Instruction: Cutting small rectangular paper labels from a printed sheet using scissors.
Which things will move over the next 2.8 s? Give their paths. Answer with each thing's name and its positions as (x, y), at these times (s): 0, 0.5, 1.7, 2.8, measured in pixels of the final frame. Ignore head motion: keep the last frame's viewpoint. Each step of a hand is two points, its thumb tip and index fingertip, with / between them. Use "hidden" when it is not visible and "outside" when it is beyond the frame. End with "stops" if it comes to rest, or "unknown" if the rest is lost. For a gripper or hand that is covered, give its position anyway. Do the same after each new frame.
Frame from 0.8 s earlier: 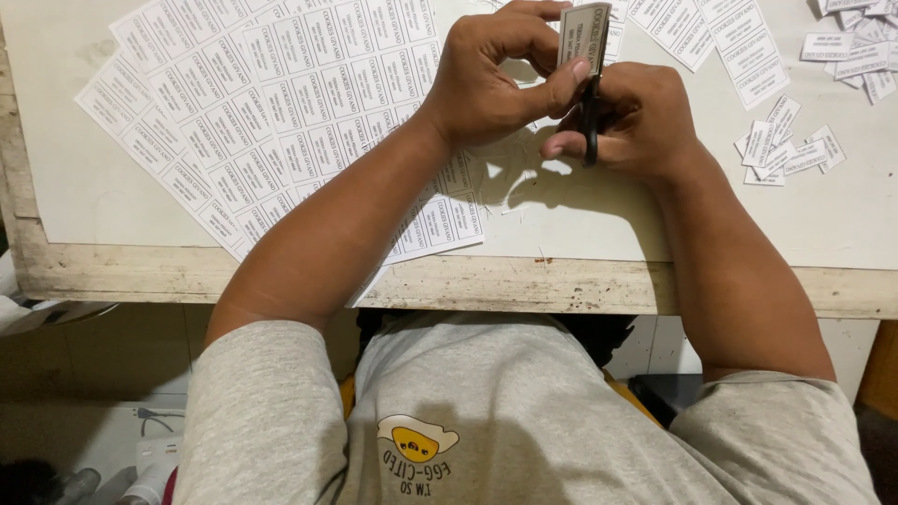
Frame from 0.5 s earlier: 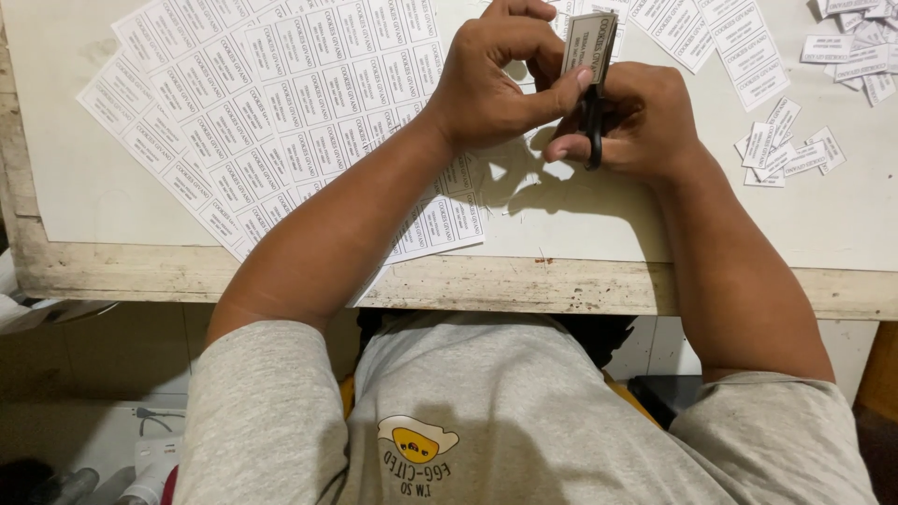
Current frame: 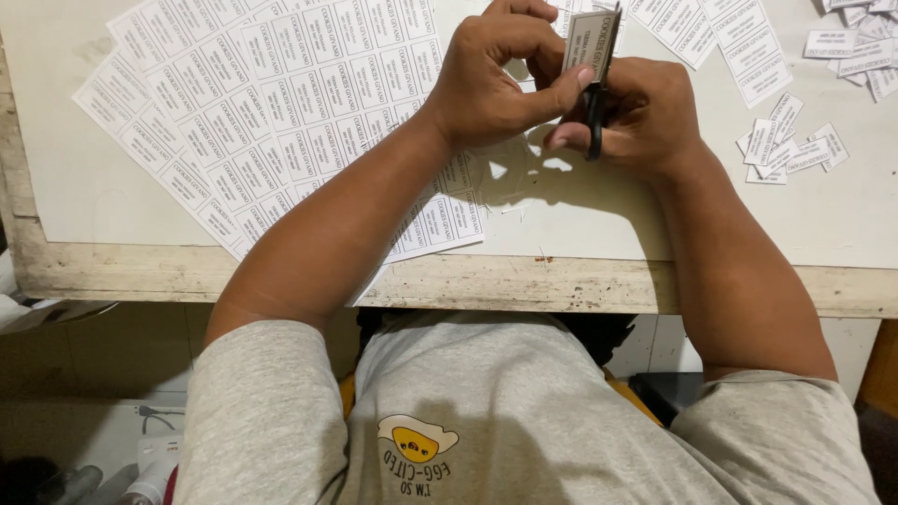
black-handled scissors: (598, 88) (602, 93) (592, 107) (595, 105)
small printed paper label: (588, 46) (592, 54) (576, 28) (580, 32)
left hand: (587, 76)/(548, 93) (588, 79)/(551, 96) (581, 53)/(566, 75) (587, 64)/(575, 81)
right hand: (554, 144)/(577, 109) (556, 153)/(574, 113) (555, 170)/(560, 121) (558, 172)/(562, 128)

